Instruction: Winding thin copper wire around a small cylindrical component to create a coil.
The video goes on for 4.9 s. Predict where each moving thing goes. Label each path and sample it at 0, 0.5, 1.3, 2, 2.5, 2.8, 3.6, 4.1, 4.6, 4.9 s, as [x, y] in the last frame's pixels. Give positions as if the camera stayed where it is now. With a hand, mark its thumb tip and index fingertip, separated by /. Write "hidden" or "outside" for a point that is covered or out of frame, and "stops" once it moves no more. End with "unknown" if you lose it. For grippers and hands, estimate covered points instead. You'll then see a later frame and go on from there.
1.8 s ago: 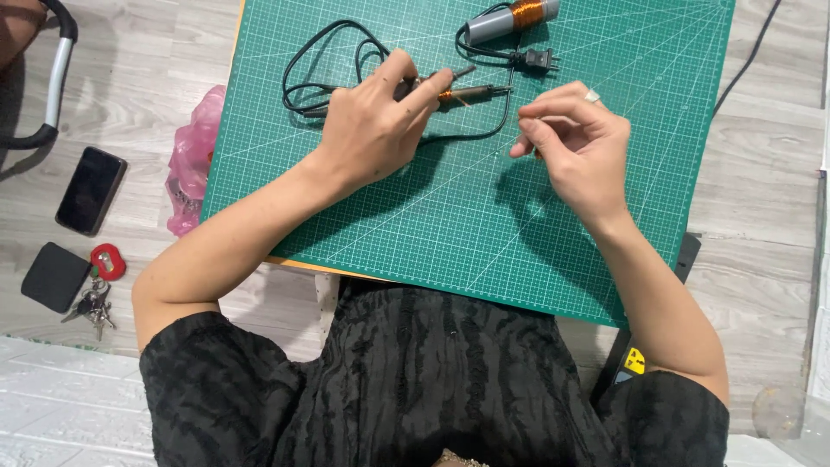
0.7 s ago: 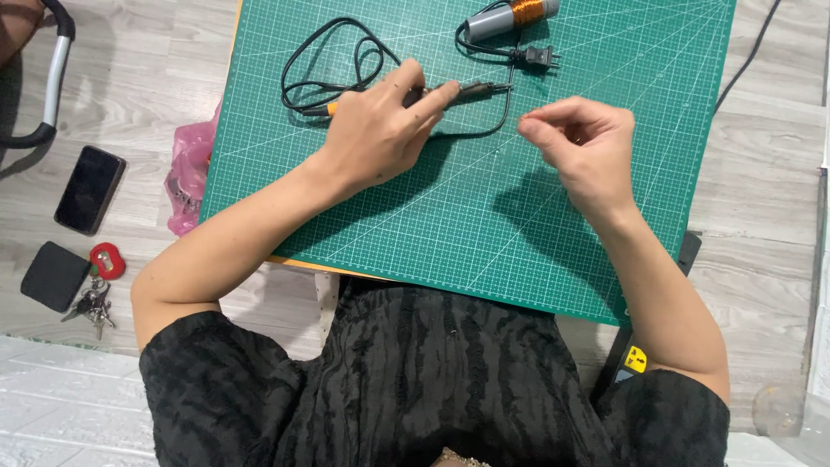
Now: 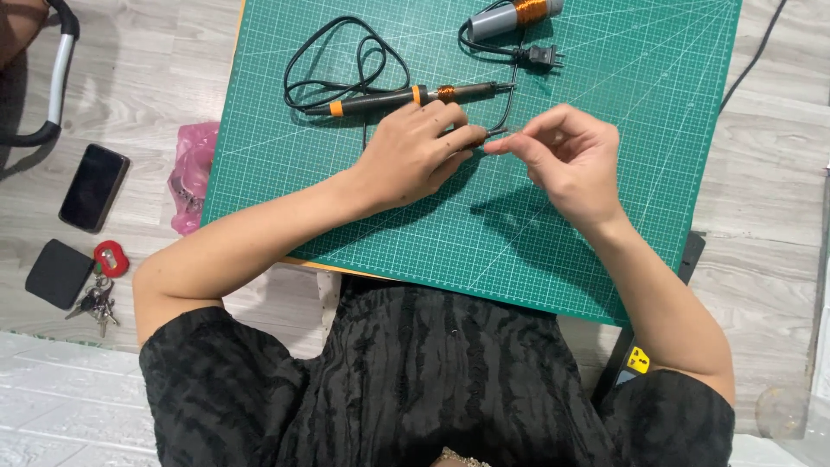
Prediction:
black plug-like component with copper coil: [456, 137] [467, 155] [463, 149] [465, 145] [458, 142] stops
left hand: [468, 147]/[477, 137] [478, 160]/[489, 153] [475, 154]/[478, 142] [470, 149]/[502, 121] [484, 153]/[493, 129] [483, 154]/[486, 140] [463, 139]/[476, 127] [459, 140]/[470, 126] [456, 128]/[469, 131] [462, 140]/[482, 111]
right hand: [513, 136]/[525, 141] [517, 124]/[522, 133] [509, 127]/[512, 130] [500, 133]/[508, 127] [488, 145]/[490, 136] [489, 148]/[480, 148] [501, 137]/[520, 114] [490, 150]/[487, 141] [498, 153]/[491, 149] [511, 132]/[508, 129]

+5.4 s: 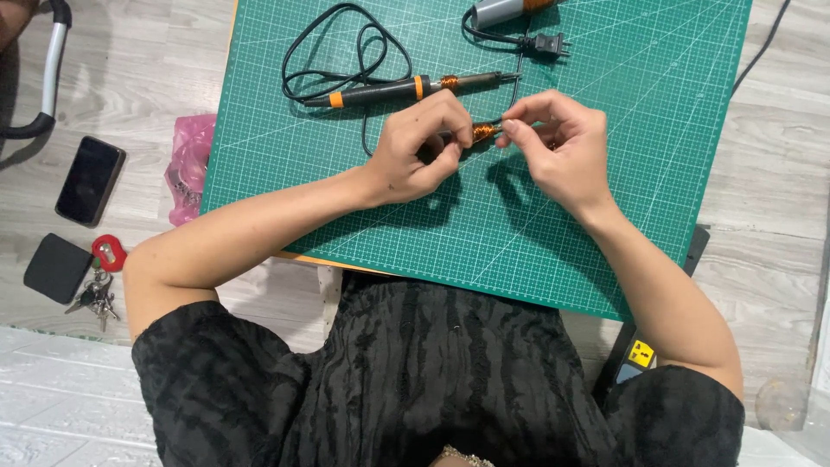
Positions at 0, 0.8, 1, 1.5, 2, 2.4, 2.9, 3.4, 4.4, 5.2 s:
black plug-like component with copper coil: [458, 137] [457, 133] [457, 134] [458, 138] [457, 139] [459, 138] [457, 140] [462, 139] outside [446, 89]
left hand: [464, 137]/[467, 144] [476, 133]/[480, 112] [471, 131]/[484, 121] [462, 148]/[487, 133] [471, 151]/[489, 135] [461, 157]/[468, 184] [484, 152]/[474, 98] [469, 154]/[491, 122] outside [449, 98]/[477, 64]
right hand: [509, 120]/[504, 117] [509, 131]/[503, 122] [508, 131]/[503, 120] [503, 134]/[502, 123] [506, 128]/[501, 118] [508, 125]/[497, 118] [521, 113]/[516, 103] [526, 114]/[522, 111] [532, 129]/[494, 101] [536, 123]/[497, 113]

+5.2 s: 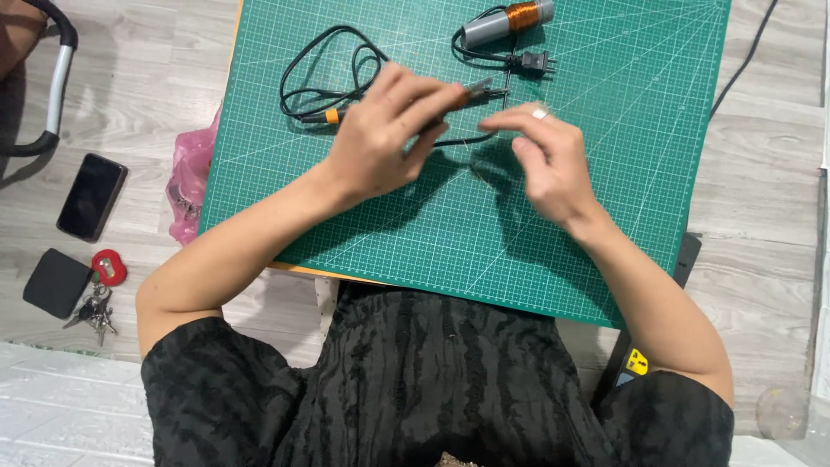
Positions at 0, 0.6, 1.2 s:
black plug-like component with copper coil: [434, 109] [436, 117] [453, 167]
left hand: [438, 116]/[462, 86] [452, 122]/[473, 90] [446, 182]/[482, 167]
right hand: [520, 138]/[484, 130] [485, 153]/[473, 134] [493, 141]/[494, 136]

